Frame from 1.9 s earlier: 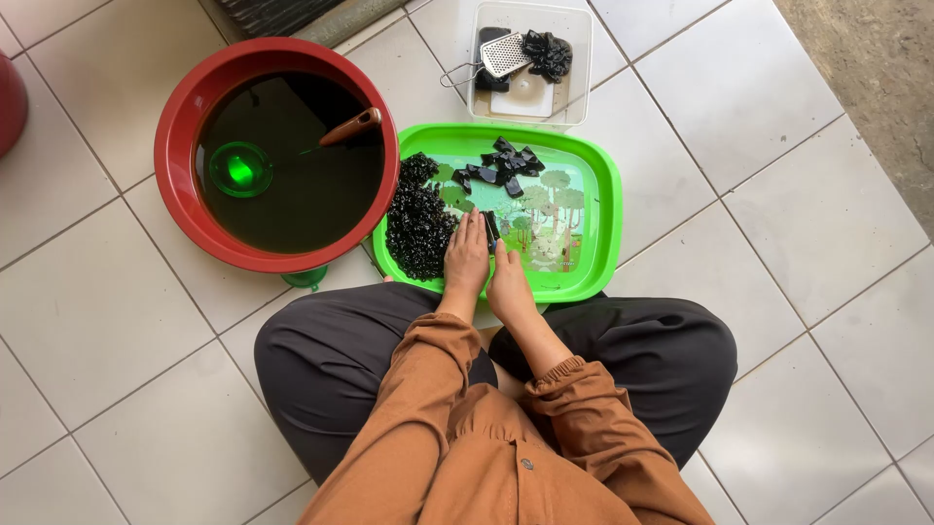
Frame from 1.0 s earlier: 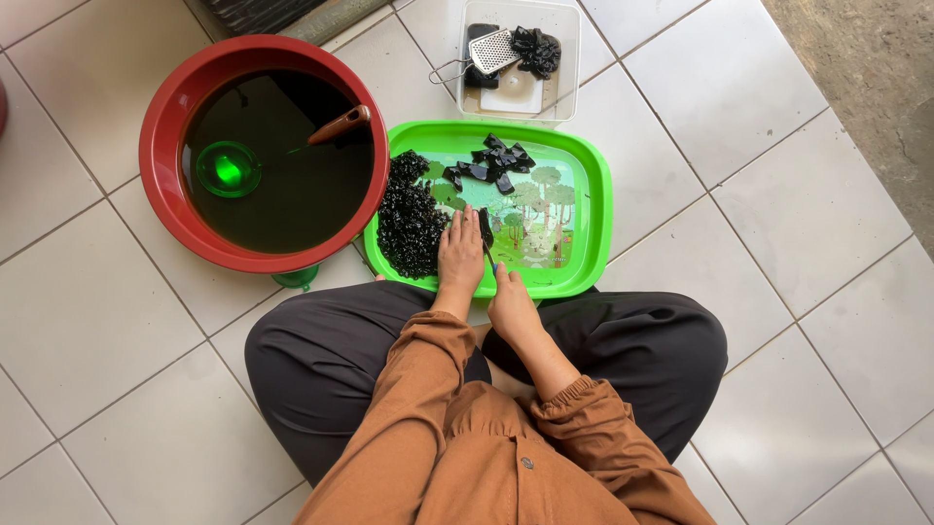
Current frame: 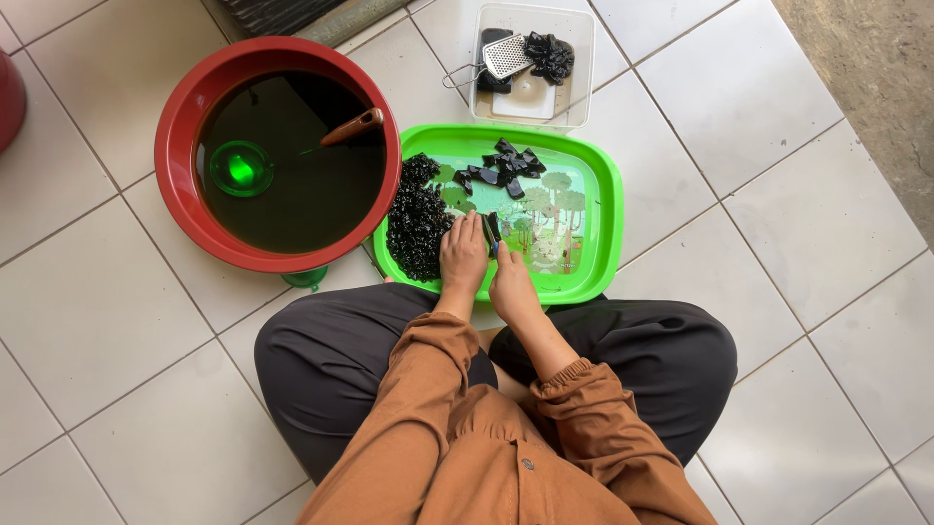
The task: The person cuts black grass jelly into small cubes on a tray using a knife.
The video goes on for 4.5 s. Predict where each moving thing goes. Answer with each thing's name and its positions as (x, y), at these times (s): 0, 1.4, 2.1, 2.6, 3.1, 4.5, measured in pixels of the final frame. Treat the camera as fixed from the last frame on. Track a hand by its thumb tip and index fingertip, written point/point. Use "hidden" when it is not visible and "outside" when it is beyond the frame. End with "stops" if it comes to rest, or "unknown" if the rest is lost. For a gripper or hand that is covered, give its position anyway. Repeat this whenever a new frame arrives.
green-bladed knife with blue handle: (492, 238) (492, 243) (495, 247) (496, 250) (494, 253) (507, 258)
right hand: (502, 270)/(502, 242) (502, 275)/(503, 244) (507, 281)/(506, 251) (510, 285)/(506, 253) (505, 296)/(505, 258) (519, 286)/(517, 259)

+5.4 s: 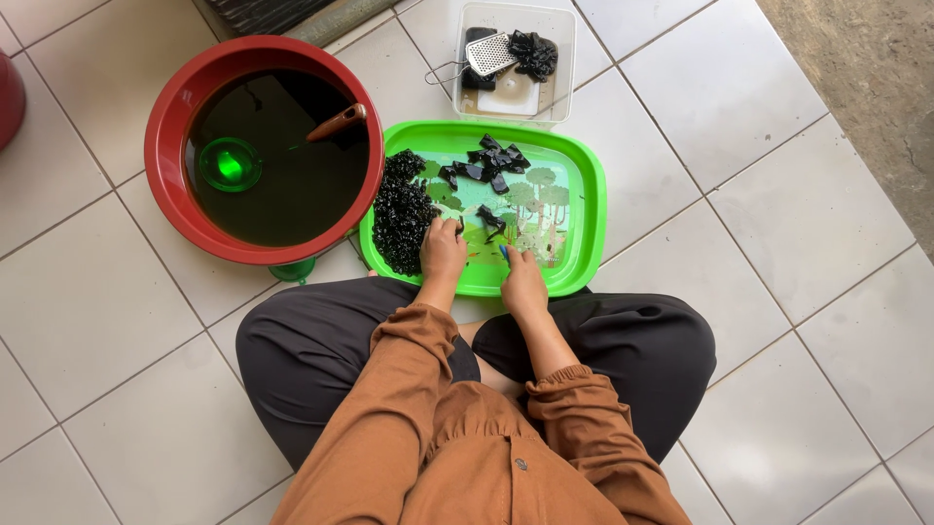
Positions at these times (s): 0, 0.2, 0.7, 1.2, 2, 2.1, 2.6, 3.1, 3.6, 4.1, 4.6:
green-bladed knife with blue handle: (501, 245) (488, 242) stops
right hand: (516, 273)/(508, 247) (509, 272)/(497, 242) (509, 264)/(490, 237) (511, 265)/(493, 239) (517, 276)/(499, 250) stops

